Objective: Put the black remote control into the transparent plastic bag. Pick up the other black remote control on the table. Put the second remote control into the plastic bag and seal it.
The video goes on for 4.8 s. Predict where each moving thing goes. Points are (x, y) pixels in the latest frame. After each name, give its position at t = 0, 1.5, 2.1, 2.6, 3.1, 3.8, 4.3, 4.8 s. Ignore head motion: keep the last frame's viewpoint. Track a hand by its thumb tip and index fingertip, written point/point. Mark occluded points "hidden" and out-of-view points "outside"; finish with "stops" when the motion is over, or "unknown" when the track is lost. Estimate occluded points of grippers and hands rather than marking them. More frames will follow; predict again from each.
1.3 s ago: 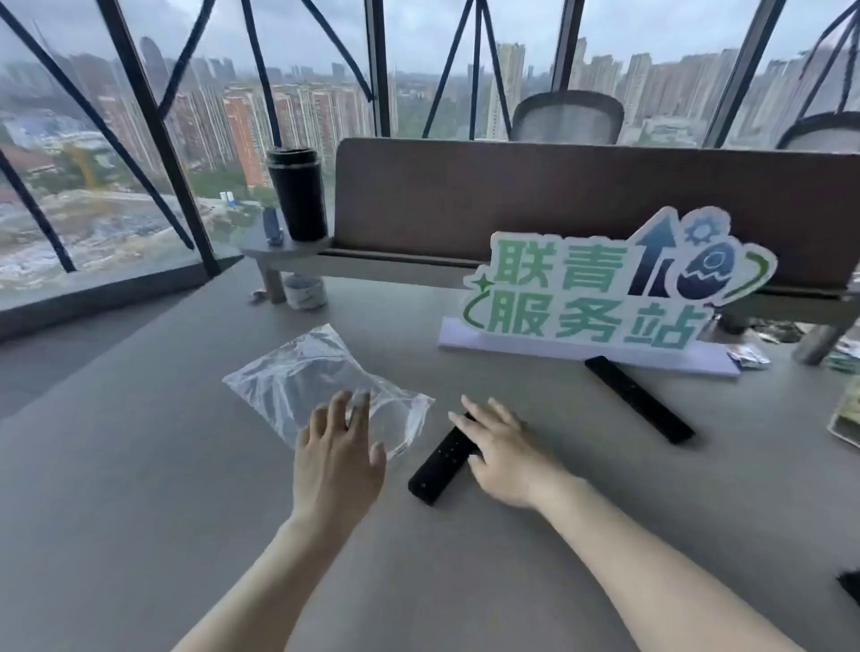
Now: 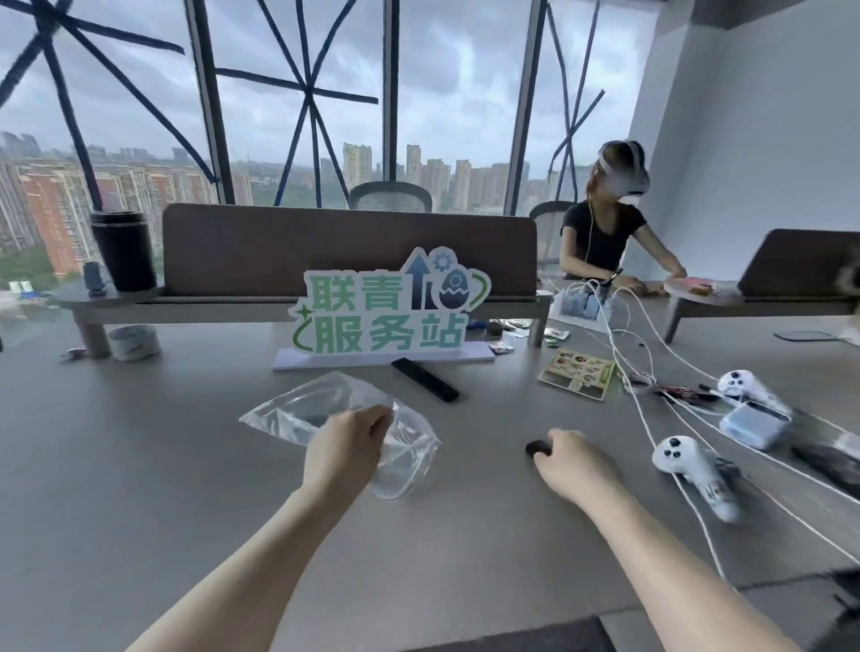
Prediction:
transparent plastic zip bag: (352, 428) (364, 394) (339, 375) (354, 397) (345, 418) (334, 408) (376, 423) (418, 382)
long black remote control: (426, 379) (426, 379) (422, 379) (457, 353) (340, 419) (332, 425) (362, 487) (408, 430)
left hand: (384, 412)/(391, 416) (356, 301)/(347, 334) (333, 291)/(331, 316) (341, 353)/(335, 377) (335, 364)/(334, 383) (272, 399)/(286, 382) (297, 317)/(302, 291) (338, 313)/(340, 310)
right hand: (543, 452)/(548, 452) (481, 408)/(469, 403) (433, 398)/(444, 393) (491, 364)/(497, 375) (408, 394)/(397, 400) (412, 368)/(398, 374) (444, 266)/(427, 271) (514, 294)/(493, 296)

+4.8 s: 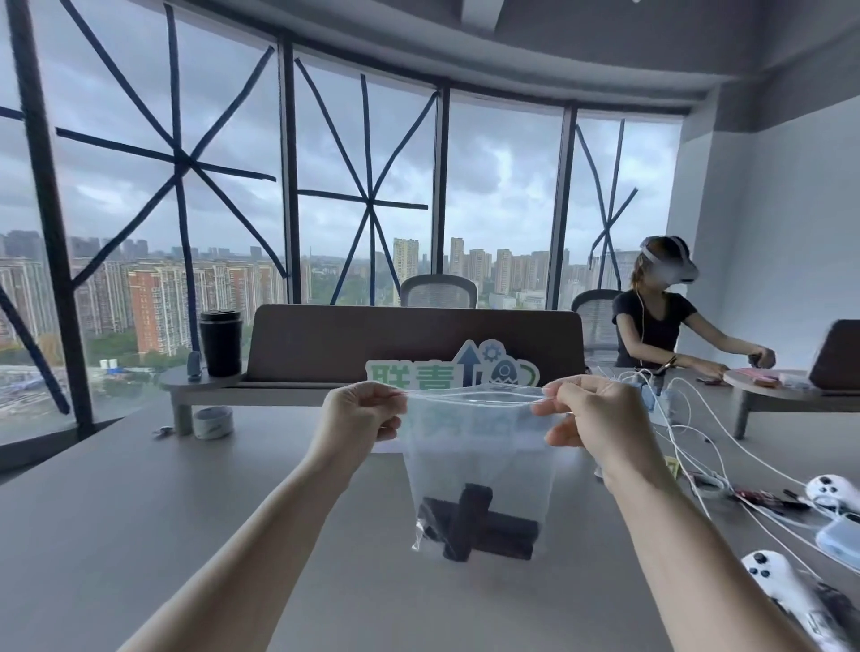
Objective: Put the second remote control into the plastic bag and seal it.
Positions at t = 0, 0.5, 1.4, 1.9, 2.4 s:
transparent plastic zip bag: (477, 473) (464, 517) (454, 503) (395, 494) (346, 500)
long black remote control: (466, 522) (465, 610) (446, 591) (388, 579) (336, 588)
left hand: (406, 405)/(408, 403) (438, 406)/(439, 407) (411, 394)/(413, 402) (345, 380)/(347, 386) (283, 373)/(282, 376)
right hand: (564, 393)/(545, 393) (452, 401)/(458, 409) (460, 402)/(467, 418) (475, 416)/(482, 432) (421, 394)/(459, 420)

